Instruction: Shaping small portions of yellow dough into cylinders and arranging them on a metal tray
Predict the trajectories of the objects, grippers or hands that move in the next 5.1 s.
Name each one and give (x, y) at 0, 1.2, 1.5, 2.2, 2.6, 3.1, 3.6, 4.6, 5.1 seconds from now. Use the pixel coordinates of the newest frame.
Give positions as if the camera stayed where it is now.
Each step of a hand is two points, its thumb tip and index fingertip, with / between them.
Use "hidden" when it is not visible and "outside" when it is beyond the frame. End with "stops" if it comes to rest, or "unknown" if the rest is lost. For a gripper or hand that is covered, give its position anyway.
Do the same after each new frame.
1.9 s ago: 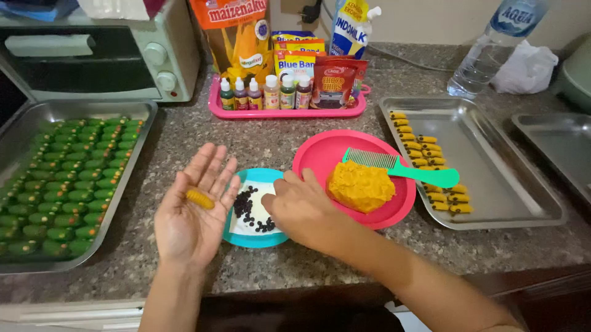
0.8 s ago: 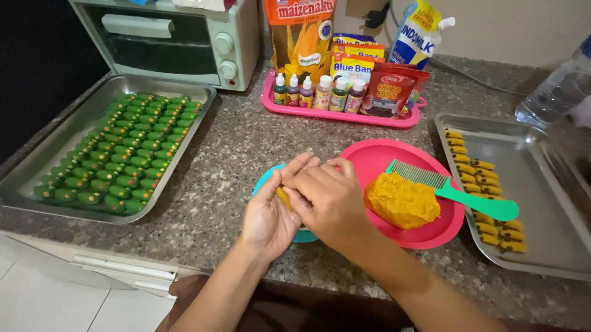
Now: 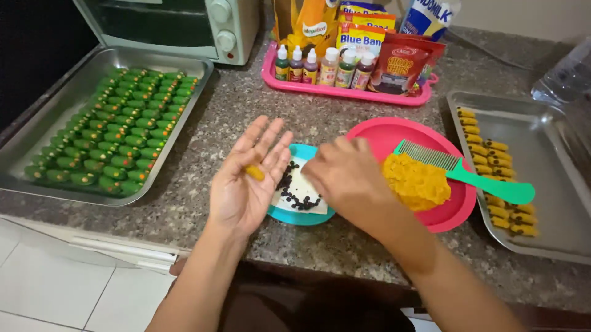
yellow dough cylinder: (254, 172) (283, 177) (285, 179) (286, 181) (280, 181) (492, 119) (509, 136) (489, 138) (496, 139)
left hand: (257, 153)/(266, 119) (275, 161)/(282, 133) (282, 166)/(291, 133) (275, 168)/(288, 129) (242, 166)/(273, 120) (237, 154)/(269, 127) (246, 148)/(274, 130) (260, 153)/(290, 139) (275, 154)/(294, 141)
right hand: (306, 174)/(313, 174) (288, 187)/(289, 181) (288, 187)/(290, 180) (279, 190)/(283, 177) (280, 189)/(282, 179) (474, 122)/(460, 119) (523, 137)/(513, 137) (495, 136)/(490, 136) (471, 142)/(461, 127)

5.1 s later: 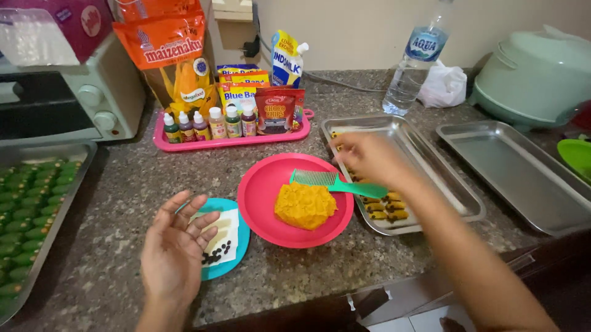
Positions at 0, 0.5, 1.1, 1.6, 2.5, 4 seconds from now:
yellow dough cylinder: hidden hidden hidden hidden (312, 175) (216, 234)
left hand: (166, 214)/(186, 196) (175, 210)/(194, 193) (186, 206)/(207, 189) (189, 205)/(214, 189) (196, 205)/(215, 192) (186, 211)/(224, 185)
right hand: (338, 157)/(329, 148) (313, 191)/(315, 184) (309, 189)/(307, 181) (328, 177)/(323, 176) (315, 185)/(304, 171) (221, 242)/(211, 225)

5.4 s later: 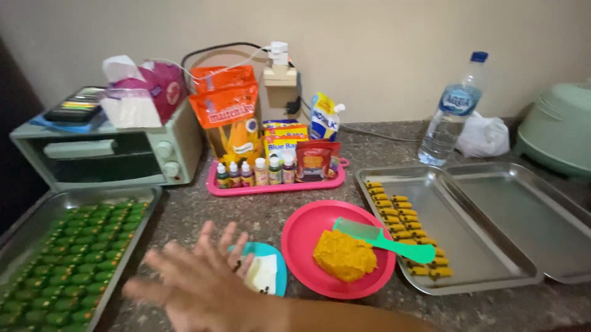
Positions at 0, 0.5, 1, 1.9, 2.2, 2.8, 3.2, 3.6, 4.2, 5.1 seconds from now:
yellow dough cylinder: hidden hidden hidden (230, 289) (223, 290) (231, 283) (225, 290) (218, 298) (267, 272) (327, 239)
green plastic comb: (382, 240) (382, 240) (382, 240) (382, 240) (382, 240) (382, 240) (382, 240) (382, 240) (384, 236) (294, 268)
right hand: (168, 320)/(135, 280) (185, 310)/(149, 254) (187, 322)/(153, 263) (200, 274)/(177, 213) (191, 270)/(176, 207) (201, 260)/(188, 192) (182, 304)/(160, 230) (223, 304)/(215, 287) (405, 232)/(412, 226) (328, 245)/(329, 235)

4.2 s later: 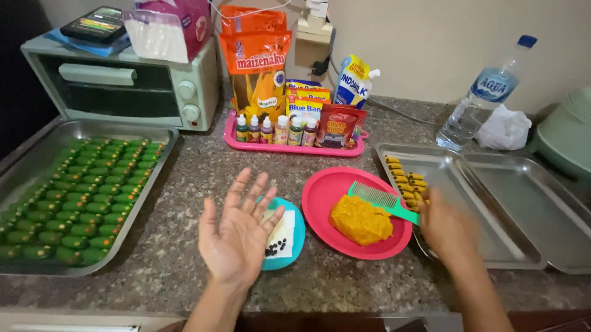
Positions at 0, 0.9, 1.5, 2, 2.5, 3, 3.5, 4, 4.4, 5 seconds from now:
yellow dough cylinder: (293, 220) (351, 199) (283, 215) (285, 211) (286, 207) (288, 203) (274, 207) (260, 212) (215, 208) (228, 209)
green plastic comb: (398, 207) (318, 221) (290, 215) (314, 218) (318, 225) (310, 215) (392, 197) (388, 204) stops
left hand: (209, 200)/(249, 171) (266, 200)/(286, 188) (262, 200)/(279, 187) (273, 207)/(289, 194) (278, 206)/(292, 202) (267, 202)/(281, 190) (228, 196)/(248, 180) (244, 197)/(265, 175) (202, 187)/(221, 165) (217, 190)/(237, 166)
right hand: (422, 205)/(428, 201) (351, 204)/(353, 196) (286, 222)/(283, 212) (261, 198)/(250, 170) (263, 172)/(264, 144) (287, 212)/(288, 199) (365, 179)/(371, 180) (265, 215)/(264, 207) (269, 199)/(268, 192) (259, 227)/(264, 225)

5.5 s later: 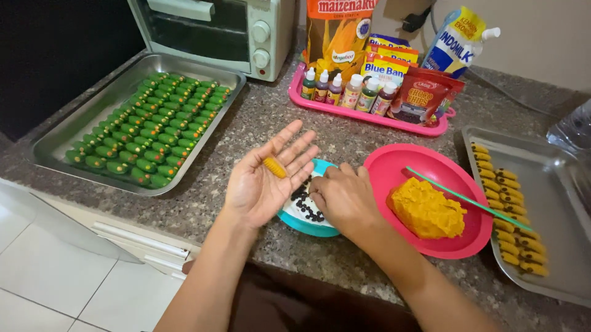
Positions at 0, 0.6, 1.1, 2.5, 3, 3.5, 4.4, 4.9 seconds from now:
yellow dough cylinder: (275, 167) (302, 186) (307, 190) (278, 175) (289, 180) (301, 184) stops
left hand: (271, 142)/(299, 122) (305, 167)/(329, 154) (312, 170)/(335, 157) (266, 153)/(293, 137) (282, 159)/(300, 141) (300, 167)/(312, 147) (292, 169)/(326, 141) (278, 166)/(319, 136)
right hand: (315, 193)/(317, 192) (312, 182)/(310, 175) (311, 181)/(313, 180) (331, 212)/(335, 210) (319, 189)/(323, 184) (306, 190)/(310, 186) (296, 199)/(304, 180) (297, 196)/(303, 173)

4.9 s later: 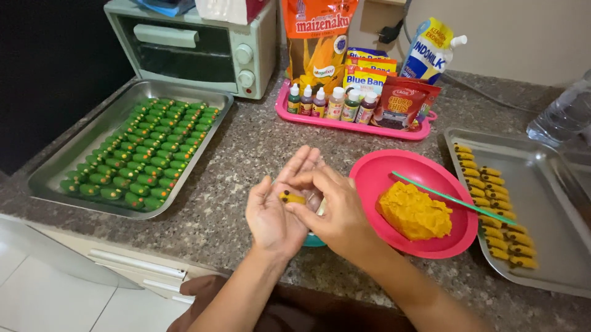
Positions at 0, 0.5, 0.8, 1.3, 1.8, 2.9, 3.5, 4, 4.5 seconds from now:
yellow dough cylinder: (293, 197) (310, 183) (487, 140) (493, 164) (483, 164) (490, 165) stops
left hand: (266, 180)/(304, 149) (258, 177)/(296, 146) (255, 175)/(295, 147) (276, 173)/(316, 157) (277, 172)/(316, 156) (275, 172)/(309, 162) (277, 172)/(313, 162) (276, 171)/(313, 162) (287, 174)/(316, 165)
right hand: (286, 208)/(290, 186) (311, 188)/(313, 178) (489, 146)/(487, 141) (502, 163)/(498, 166) (495, 163)/(487, 165) (427, 235)/(438, 202) (436, 227)/(442, 225) (437, 222)/(438, 215) (433, 204)/(417, 191)

